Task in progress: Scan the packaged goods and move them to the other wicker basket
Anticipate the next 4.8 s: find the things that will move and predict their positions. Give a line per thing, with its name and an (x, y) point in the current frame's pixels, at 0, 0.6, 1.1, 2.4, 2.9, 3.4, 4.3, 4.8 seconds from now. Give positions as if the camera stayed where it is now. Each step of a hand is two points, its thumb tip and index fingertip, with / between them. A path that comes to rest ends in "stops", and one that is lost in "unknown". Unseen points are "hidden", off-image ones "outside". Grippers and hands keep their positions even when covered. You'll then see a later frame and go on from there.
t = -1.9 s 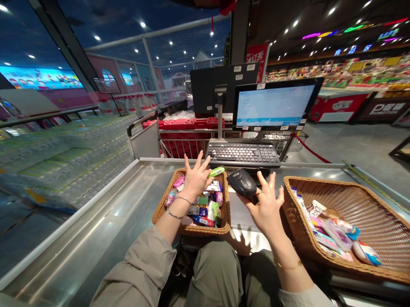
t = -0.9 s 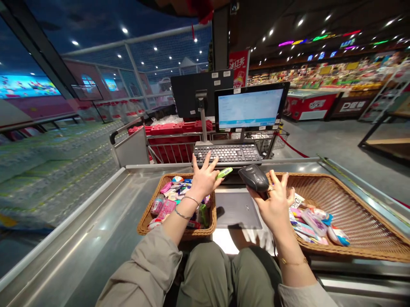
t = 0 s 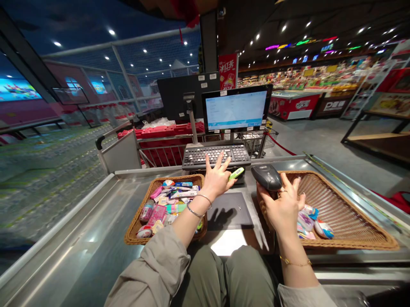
black handheld barcode scanner: (266, 177) (282, 178) (298, 180) (252, 177) (218, 184) (212, 187) (205, 187) (206, 186)
flat lime-green candy case: (236, 173) (250, 176) (263, 179) (308, 235) stops
left hand: (236, 180)/(231, 178) (252, 182)/(245, 181) (265, 185)/(257, 184) (219, 193)/(214, 178) (182, 197)/(179, 184) (181, 198)/(181, 192) (184, 199)/(182, 195) (180, 195)/(179, 192)
right hand: (262, 186)/(268, 180) (272, 184)/(286, 178) (287, 185)/(303, 181) (248, 186)/(253, 179) (217, 191)/(221, 190) (210, 194)/(214, 192) (205, 193)/(208, 193) (205, 193)/(209, 192)

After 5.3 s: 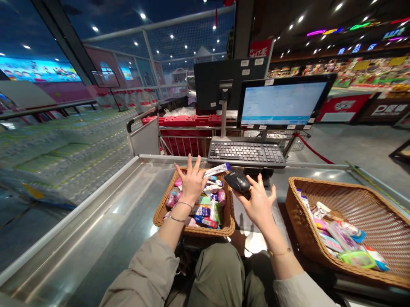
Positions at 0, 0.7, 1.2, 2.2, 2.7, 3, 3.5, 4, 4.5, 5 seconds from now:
black handheld barcode scanner: (237, 182) (237, 181) (237, 181) (238, 180) (239, 180) (240, 179) (245, 179) (256, 178) (270, 177) (288, 177)
long white and blue stick pack: (217, 170) (220, 166) (221, 166) (222, 165) (222, 165) (222, 165) (225, 164) (232, 164) (241, 163) (252, 165)
left hand: (208, 176)/(206, 173) (210, 173)/(210, 169) (211, 172)/(211, 169) (212, 172)/(212, 168) (213, 172)/(213, 168) (213, 172)/(213, 167) (215, 172)/(215, 167) (222, 172)/(221, 167) (230, 171)/(229, 165) (240, 171)/(240, 164)
right hand: (237, 189)/(239, 187) (237, 189)/(240, 185) (237, 189)/(240, 185) (239, 188)/(241, 185) (240, 189)/(242, 185) (241, 188)/(243, 185) (246, 189)/(247, 184) (257, 188)/(257, 183) (271, 188)/(270, 184) (286, 187)/(287, 181)

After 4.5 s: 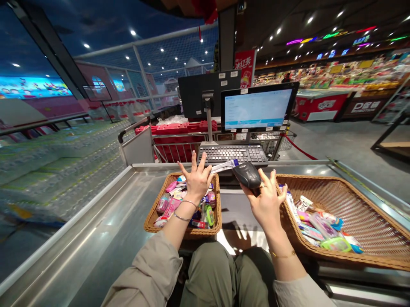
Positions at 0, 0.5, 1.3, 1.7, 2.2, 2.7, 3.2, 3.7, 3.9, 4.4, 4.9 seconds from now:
black handheld barcode scanner: (247, 176) (262, 174) (299, 179) (316, 184) (339, 191) (365, 196) (300, 181) (244, 182) (232, 188) (223, 191) (224, 192)
long white and blue stick pack: (225, 165) (235, 166) (261, 174) (275, 179) (295, 188) (310, 229) stops
left hand: (214, 174)/(212, 168) (223, 172)/(222, 166) (249, 174)/(249, 168) (263, 175)/(263, 170) (282, 177)/(287, 174) (289, 181)/(301, 169) (243, 190)/(243, 173) (201, 199)/(203, 182) (193, 205)/(197, 188) (197, 206)/(198, 198) (200, 203)/(202, 201)
right hand: (247, 185)/(248, 182) (260, 183)/(262, 178) (291, 187)/(303, 179) (304, 190)/(325, 183) (322, 194)/(345, 191) (341, 198)/(384, 200) (288, 189)/(299, 186) (243, 192)/(246, 191) (233, 198)/(235, 196) (224, 199)/(226, 196) (226, 201)/(228, 199)

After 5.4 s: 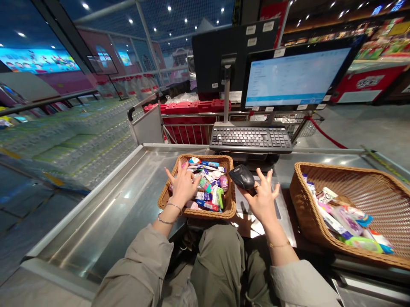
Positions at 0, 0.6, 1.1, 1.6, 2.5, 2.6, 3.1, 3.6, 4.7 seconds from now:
black handheld barcode scanner: (242, 178) (244, 179) (245, 179) (248, 176) (247, 178) (246, 178) (247, 178) (247, 178) (282, 167)
teal and pink candy pack: (202, 182) (201, 185) (206, 180) (224, 166) (229, 164) (230, 164) (231, 163) (232, 163) (249, 157)
left hand: (199, 176)/(194, 181) (194, 187)/(195, 181) (198, 184)/(199, 178) (217, 174)/(215, 165) (223, 171)/(221, 162) (222, 170)/(221, 162) (223, 169)/(222, 161) (223, 169)/(223, 161) (241, 165)/(238, 157)
right hand: (242, 187)/(244, 186) (244, 188)/(246, 187) (245, 188)/(247, 187) (249, 187)/(251, 187) (248, 187)/(249, 186) (248, 188)/(249, 186) (246, 187)/(249, 184) (247, 188)/(249, 185) (276, 178)/(282, 171)

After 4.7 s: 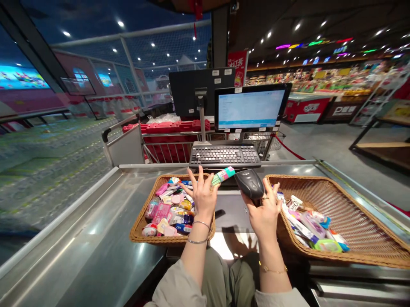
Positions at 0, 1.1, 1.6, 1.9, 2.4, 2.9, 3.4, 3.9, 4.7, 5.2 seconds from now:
black handheld barcode scanner: (250, 183) (315, 190) (342, 199) (312, 191) (237, 187) (216, 196) (221, 196) stops
teal and pink candy pack: (224, 176) (270, 177) (296, 197) (294, 205) (292, 218) stops
slim green candy stick pack: (202, 219) (202, 219) (202, 219) (202, 219) (202, 219) (202, 219) (202, 219) (200, 219) (188, 202) (189, 206)
left hand: (217, 184)/(214, 176) (263, 184)/(260, 173) (289, 192)/(287, 175) (264, 192)/(255, 171) (212, 195)/(201, 179) (199, 211)/(197, 194) (205, 220)/(201, 206) (201, 220)/(200, 216) (190, 203)/(186, 204) (186, 203)/(181, 210)
right hand: (246, 194)/(251, 187) (303, 192)/(318, 193) (325, 198)/(331, 204) (297, 195)/(305, 199) (233, 196)/(236, 197) (215, 204)/(218, 203) (218, 205)/(222, 205) stops

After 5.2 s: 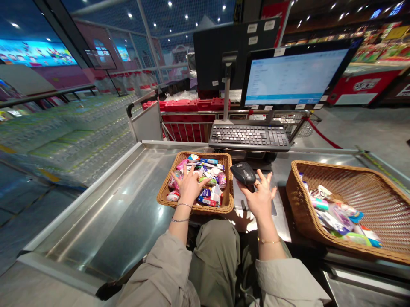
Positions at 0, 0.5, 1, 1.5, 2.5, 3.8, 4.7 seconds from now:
slim green candy stick pack: (208, 181) (211, 184) (213, 183) (215, 168) (226, 155) stops
left hand: (205, 178)/(200, 183) (205, 185)/(204, 185) (207, 184)/(206, 184) (209, 174)/(209, 171) (220, 162)/(220, 157) stops

